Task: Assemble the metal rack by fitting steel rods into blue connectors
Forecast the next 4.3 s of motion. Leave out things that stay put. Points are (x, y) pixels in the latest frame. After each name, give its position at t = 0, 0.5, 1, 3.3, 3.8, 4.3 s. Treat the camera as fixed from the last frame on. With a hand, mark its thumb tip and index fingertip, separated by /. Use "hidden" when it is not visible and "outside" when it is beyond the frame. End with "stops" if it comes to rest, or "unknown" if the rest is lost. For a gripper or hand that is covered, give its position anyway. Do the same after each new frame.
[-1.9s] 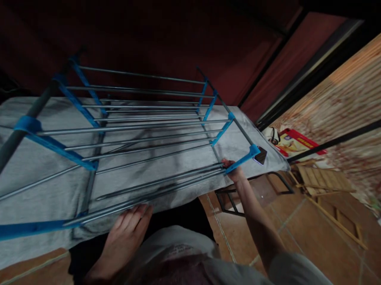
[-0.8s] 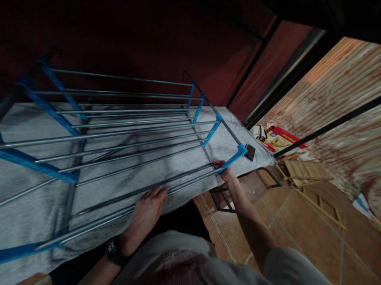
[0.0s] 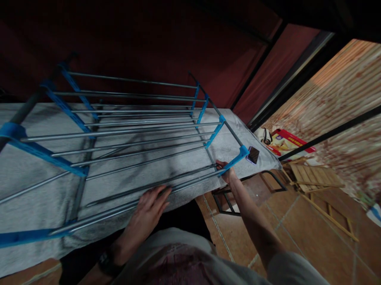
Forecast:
metal rack with blue connectors: (155, 135) (154, 151) (156, 143) (146, 144) (148, 139) (151, 141)
left hand: (162, 207)/(168, 195) outside/(30, 230) (36, 212)/(66, 203) (53, 203)/(71, 198) (51, 207)/(68, 204) (76, 190)/(71, 181)

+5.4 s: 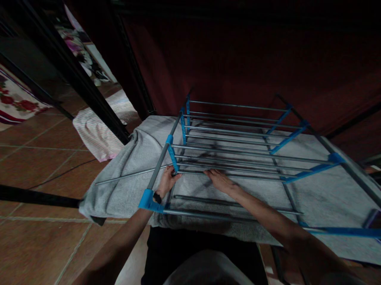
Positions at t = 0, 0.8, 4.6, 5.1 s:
left hand: (181, 174)/(179, 172) (181, 174)/(180, 169) (173, 173)/(175, 171) (168, 191)/(172, 189)
right hand: (214, 178)/(204, 173) (191, 177)/(184, 172) unknown

